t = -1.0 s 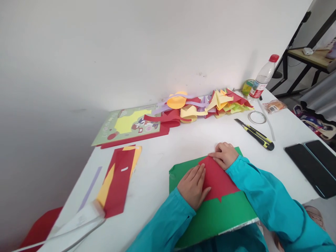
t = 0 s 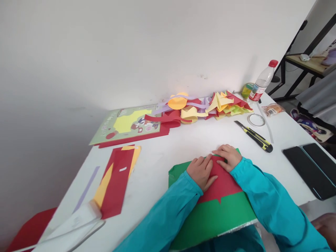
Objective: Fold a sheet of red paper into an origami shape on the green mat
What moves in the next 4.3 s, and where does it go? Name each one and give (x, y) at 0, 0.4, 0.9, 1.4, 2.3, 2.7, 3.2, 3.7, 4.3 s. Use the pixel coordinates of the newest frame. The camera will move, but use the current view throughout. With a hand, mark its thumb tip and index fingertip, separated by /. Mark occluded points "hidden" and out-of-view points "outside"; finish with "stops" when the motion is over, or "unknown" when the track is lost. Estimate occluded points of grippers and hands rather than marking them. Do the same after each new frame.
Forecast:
left hand: (217, 177)/(212, 162) (218, 180)/(215, 160) (220, 183)/(216, 161) (220, 179)/(214, 159) (217, 179)/(214, 160) (218, 180)/(217, 164) (220, 183)/(215, 166) (218, 183)/(217, 164) (221, 193)/(223, 172)
right hand: (217, 161)/(212, 153) (220, 163)/(215, 160) (225, 171)/(220, 166) (215, 167)/(213, 161) (224, 178)/(220, 174) (224, 172)/(219, 170) (213, 164)/(212, 155) (227, 163)/(224, 158) (227, 170)/(222, 165)

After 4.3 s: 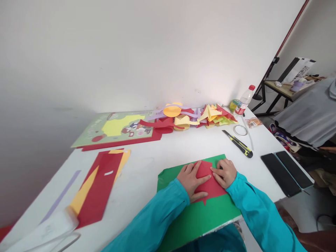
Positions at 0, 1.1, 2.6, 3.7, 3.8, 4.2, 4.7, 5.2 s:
red origami paper sheet: (208, 182) (203, 182) (203, 182) (205, 185) (205, 184) (203, 183) (202, 185) (200, 177)
left hand: (207, 195)/(211, 175) (199, 201)/(197, 177) (203, 199)/(195, 182) (201, 205)/(195, 186) (202, 204)/(196, 181) (206, 196)/(198, 177) (197, 174)/(197, 167) (192, 169)/(196, 163)
right hand: (214, 173)/(209, 169) (214, 173)/(209, 170) (213, 173)/(210, 171) (213, 173)/(210, 171) (213, 173)/(209, 171) (202, 178)/(202, 168) (202, 166)/(197, 158) (203, 165)/(199, 158)

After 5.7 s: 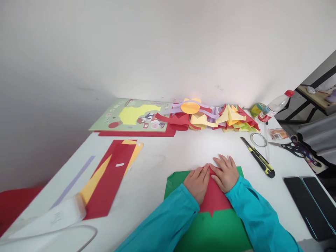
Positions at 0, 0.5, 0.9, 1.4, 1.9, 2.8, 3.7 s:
left hand: (206, 178)/(210, 169) (208, 181)/(215, 170) (210, 184)/(218, 176) (212, 189)/(219, 184) (209, 192)/(218, 185) (201, 207)/(206, 200) (204, 176)/(203, 161)
right hand: (212, 175)/(209, 165) (222, 174)/(218, 169) (224, 174)/(220, 171) (221, 178)/(220, 171) (220, 179)/(219, 170) (220, 179)/(219, 170) (225, 173)/(222, 166)

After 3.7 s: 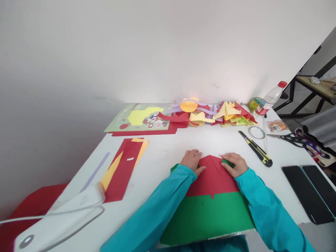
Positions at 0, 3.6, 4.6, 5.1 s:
left hand: (203, 167)/(202, 155) (209, 182)/(210, 176) (204, 165)/(205, 167) (198, 159)/(202, 155)

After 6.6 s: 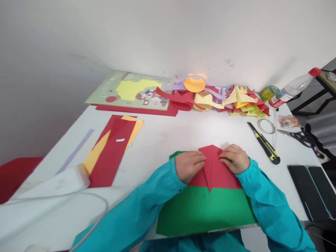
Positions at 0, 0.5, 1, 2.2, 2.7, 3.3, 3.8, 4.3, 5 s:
red origami paper sheet: (213, 170) (213, 168) (212, 165) stops
left hand: (203, 165)/(207, 163) (206, 161)/(209, 160) (199, 155)/(202, 149) (224, 184)/(220, 163) (223, 185)/(219, 164) (224, 187)/(219, 164) (224, 177)/(219, 156) (223, 177)/(219, 157) (224, 178)/(218, 160)
right hand: (220, 158)/(218, 156) (218, 170)/(215, 160) (218, 150)/(220, 154) (217, 149)/(220, 149) (217, 150)/(220, 149) (218, 150)/(220, 148) (221, 154)/(222, 154) stops

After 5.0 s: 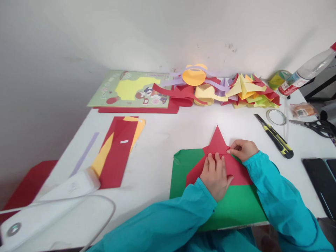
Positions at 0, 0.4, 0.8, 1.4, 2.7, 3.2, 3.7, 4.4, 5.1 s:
left hand: (231, 175)/(224, 157) (231, 175)/(224, 156) (231, 174)/(223, 153) (231, 175)/(224, 154) (233, 175)/(224, 153) (230, 173)/(222, 155) (229, 176)/(222, 155) (227, 178)/(220, 156) (226, 180)/(221, 158)

